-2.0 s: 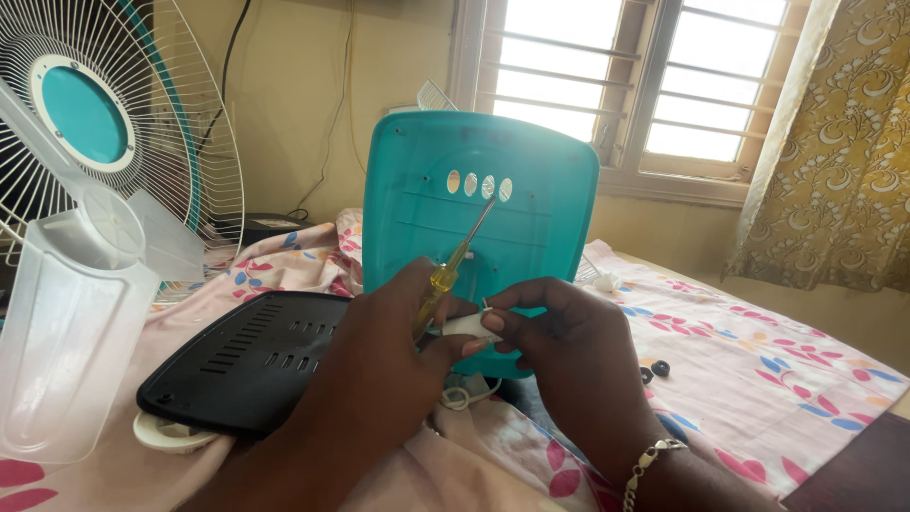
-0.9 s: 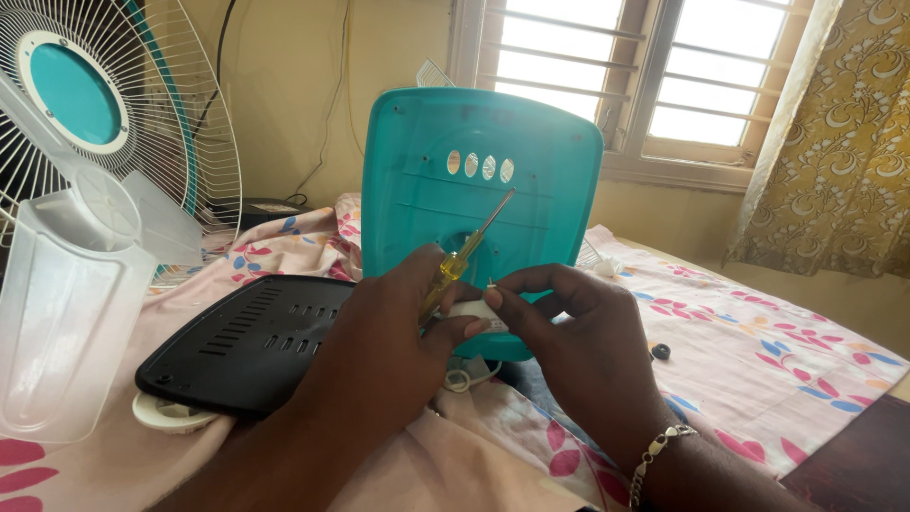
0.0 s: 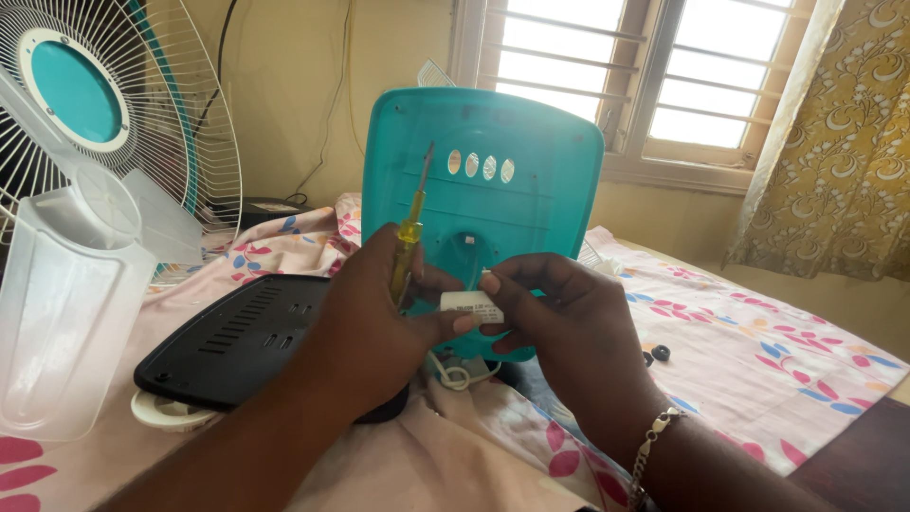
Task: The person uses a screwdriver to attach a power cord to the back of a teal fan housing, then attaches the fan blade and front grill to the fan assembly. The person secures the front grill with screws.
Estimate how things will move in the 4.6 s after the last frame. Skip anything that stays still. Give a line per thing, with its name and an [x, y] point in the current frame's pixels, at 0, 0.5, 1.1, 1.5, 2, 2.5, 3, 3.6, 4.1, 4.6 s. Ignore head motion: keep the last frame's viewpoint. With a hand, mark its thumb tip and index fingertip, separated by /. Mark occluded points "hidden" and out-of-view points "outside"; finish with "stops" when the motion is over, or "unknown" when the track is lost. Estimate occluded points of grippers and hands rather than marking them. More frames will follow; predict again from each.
yellow-handled screwdriver: [411, 228] [418, 224] [410, 217] [425, 227] [351, 191] [362, 196] [356, 193] [355, 194] [362, 200] [386, 194]
white cylindrical capacitor: [471, 307] [465, 290] [457, 280] [458, 284] [441, 289] [432, 288] [431, 287] [431, 287] [437, 294] [467, 294]
left hand: [461, 313]/[422, 260] [458, 304]/[429, 263] [463, 292]/[415, 273] [467, 299]/[433, 264] [400, 255]/[377, 237] [423, 253]/[384, 242] [420, 253]/[384, 237] [420, 253]/[382, 241] [427, 262]/[393, 246] [456, 263]/[408, 247]
right hand: [493, 284]/[488, 287] [482, 261]/[476, 265] [483, 261]/[475, 247] [478, 265]/[474, 263] [449, 255]/[454, 252] [442, 253]/[448, 253] [440, 251]/[448, 250] [437, 249]/[455, 245] [447, 266]/[458, 265] [487, 311]/[491, 276]

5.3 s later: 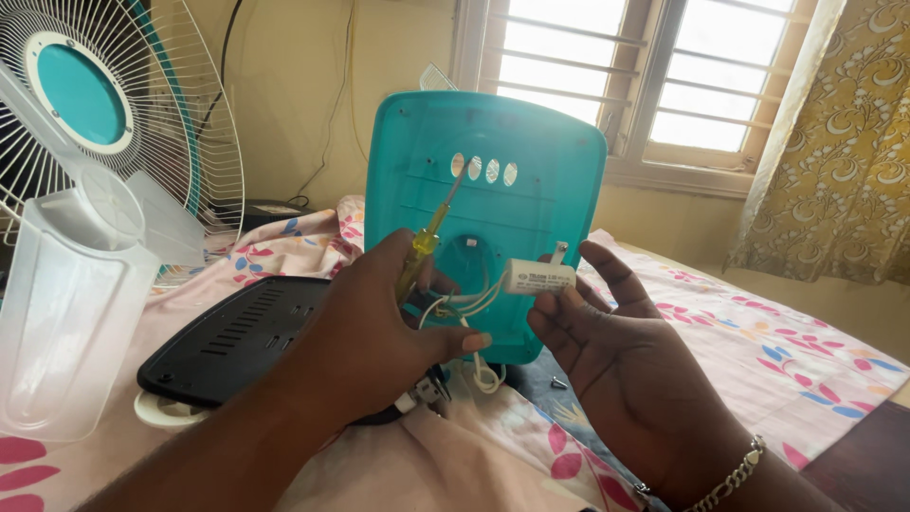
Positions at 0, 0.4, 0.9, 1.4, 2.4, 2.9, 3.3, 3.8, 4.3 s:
yellow-handled screwdriver: [427, 239] [407, 222] [407, 226] [371, 209] [392, 235] [424, 275] [421, 276] [421, 277] [412, 265]
white cylindrical capacitor: [539, 279] [531, 306] [510, 340] [509, 356] [508, 357] [498, 355] [502, 359] stops
black switch block with white buttons: [422, 390] [423, 385] [424, 379] [424, 373] [409, 302] [409, 336] [410, 338] [417, 342] [269, 331]
left hand: [484, 341]/[440, 274] [461, 327]/[428, 264] [444, 316]/[416, 269] [425, 301]/[418, 235] [406, 323]/[391, 283] [419, 355]/[402, 295] [431, 361]/[404, 301] [421, 342]/[399, 304] [409, 324]/[388, 300]
right hand: [578, 295]/[574, 252] [563, 300]/[558, 268] [539, 333]/[539, 328] [540, 368]/[544, 364] [535, 362]/[544, 358] [510, 380]/[531, 341] [524, 370]/[539, 355] [534, 364]/[537, 362] [535, 364]/[535, 362]

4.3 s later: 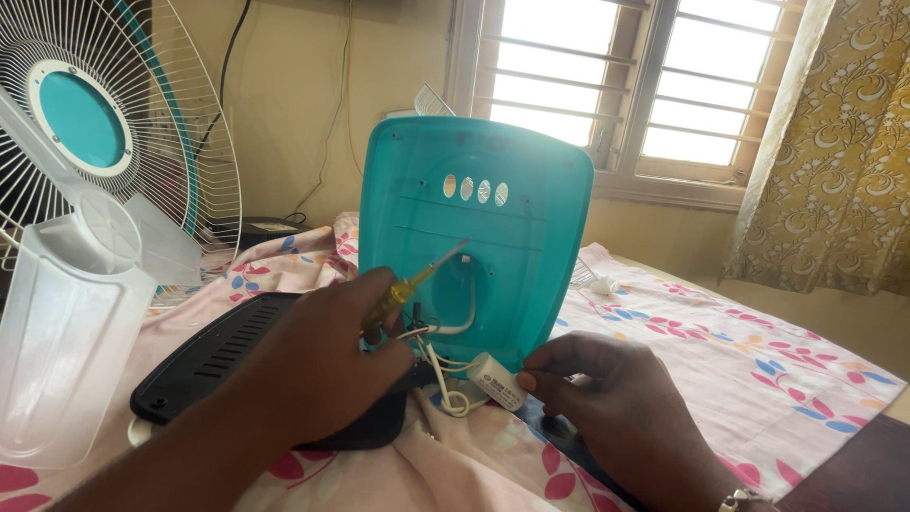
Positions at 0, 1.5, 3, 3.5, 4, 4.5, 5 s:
yellow-handled screwdriver: [407, 287] [304, 171] [370, 180] [384, 186] [278, 176] [227, 178] [224, 184]
white cylindrical capacitor: [496, 383] [280, 328] stops
teal fan body with motor and rear grill: [473, 246] [410, 229] [433, 234] [438, 242] [411, 240] [403, 252] [405, 252]
left hand: [405, 346]/[384, 322] [307, 224]/[297, 223] [456, 244]/[364, 199] [409, 250]/[370, 195] [336, 236]/[306, 190] [315, 249]/[256, 203] [311, 252]/[225, 216]
right hand: [530, 381]/[531, 379] [479, 273]/[464, 193] [562, 302]/[571, 266] [557, 297]/[555, 282] [531, 282]/[519, 281] [513, 312]/[483, 293] [493, 321]/[459, 298]

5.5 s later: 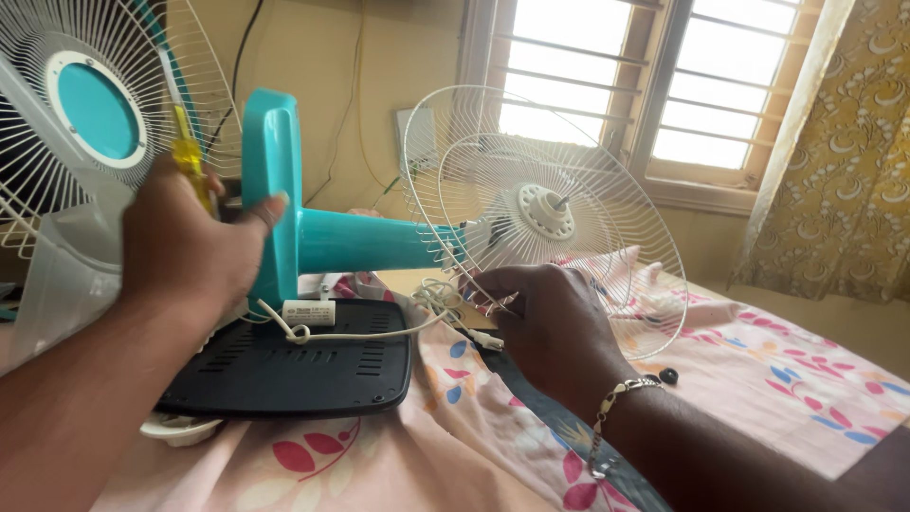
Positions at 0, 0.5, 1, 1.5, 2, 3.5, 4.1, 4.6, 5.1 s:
yellow-handled screwdriver: [185, 146] [170, 148] [202, 135] [339, 213] [310, 159] [304, 205] [292, 238] [287, 237] [284, 241]
teal fan body with motor and rear grill: [412, 242] [418, 243] [419, 248] [428, 246] [445, 236] stops
left hand: [277, 203]/[215, 194] [240, 219]/[189, 185] [287, 182]/[227, 173] [380, 220]/[351, 239] [357, 166]/[331, 182] [350, 216]/[339, 244] [324, 259]/[312, 270] [331, 279]/[313, 276] [335, 284]/[314, 284]
right hand: [493, 310]/[475, 282] [473, 312]/[437, 302] [625, 247]/[628, 225] [715, 272]/[685, 286] [715, 307]/[684, 316] [651, 335]/[618, 346] [753, 256]/[725, 272] [754, 255]/[704, 262] [745, 269]/[681, 280]

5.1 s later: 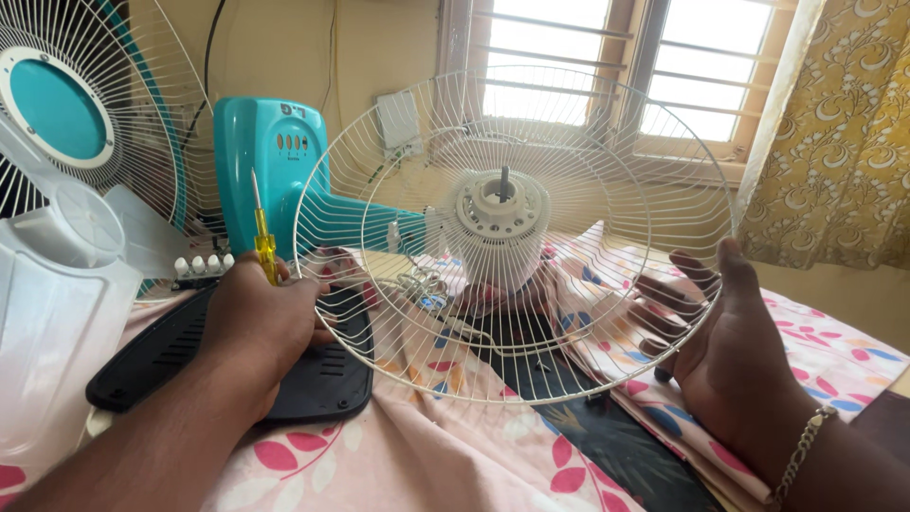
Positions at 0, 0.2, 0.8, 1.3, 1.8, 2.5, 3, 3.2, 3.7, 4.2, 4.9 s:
yellow-handled screwdriver: [263, 239] [263, 240] [157, 179] outside outside [175, 246] [141, 260] [141, 264] [141, 261] [201, 227] [312, 193]
translucent three-blade fan propeller: [78, 228] [78, 228] [78, 228] [78, 228] [120, 121] [326, 198] [295, 188] [296, 192] [298, 187] [329, 127] [437, 120]
left hand: [319, 280]/[297, 282] [317, 281]/[294, 282] [201, 217]/[184, 221] [138, 219]/[117, 205] [116, 213]/[92, 189] [301, 257]/[246, 256] [285, 266]/[223, 273] [286, 269]/[223, 276] [284, 265]/[224, 274] [348, 220]/[289, 229] [409, 228]/[373, 227]
right hand: [732, 243]/[669, 258] [726, 253]/[665, 268] [724, 247]/[671, 254] [721, 247]/[663, 254] [725, 253]/[681, 259] [652, 249]/[689, 211] [574, 326]/[578, 297] [571, 331]/[573, 305] [572, 333]/[571, 313] [470, 269]/[455, 263] [507, 257]/[485, 227]

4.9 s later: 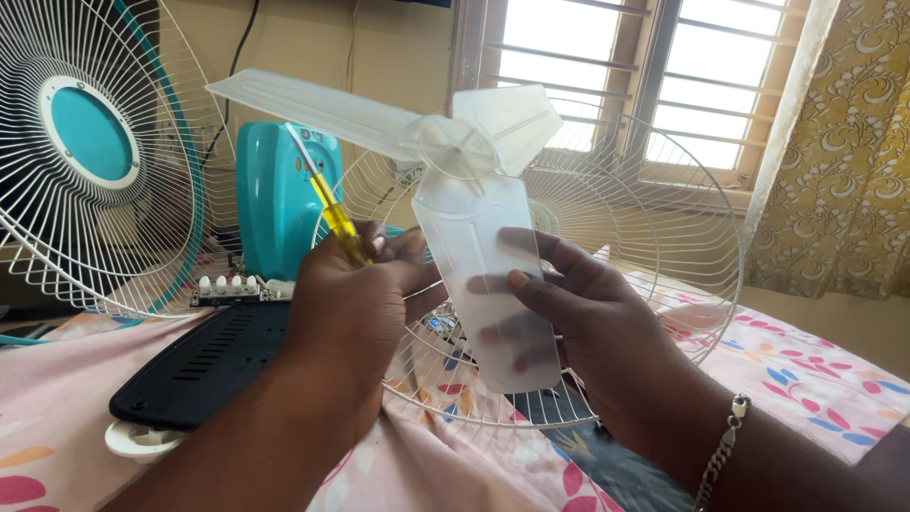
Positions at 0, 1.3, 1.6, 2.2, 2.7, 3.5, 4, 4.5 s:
yellow-handled screwdriver: [334, 213] hidden hidden hidden hidden [39, 263] [341, 217] [444, 271]
translucent three-blade fan propeller: [455, 148] [338, 244] [291, 299] [250, 363] [258, 361] stops
white front grill with teal center: [90, 132] [99, 136] [124, 112] [118, 44] [323, 73] [440, 220] [424, 244] [404, 242]
left hand: [425, 248]/[390, 246] [181, 222]/[147, 218] [155, 221]/[115, 212] [170, 209]/[123, 197] [277, 184]/[235, 185] [216, 273]/[149, 277] [360, 222]/[342, 245] [426, 287]/[403, 314]
right hand: [519, 277]/[497, 248] [467, 309]/[444, 274] [427, 333]/[417, 286] [412, 370]/[397, 340] [494, 286]/[479, 263] [675, 271]/[692, 207] [648, 281]/[687, 189] [447, 266]/[439, 280]

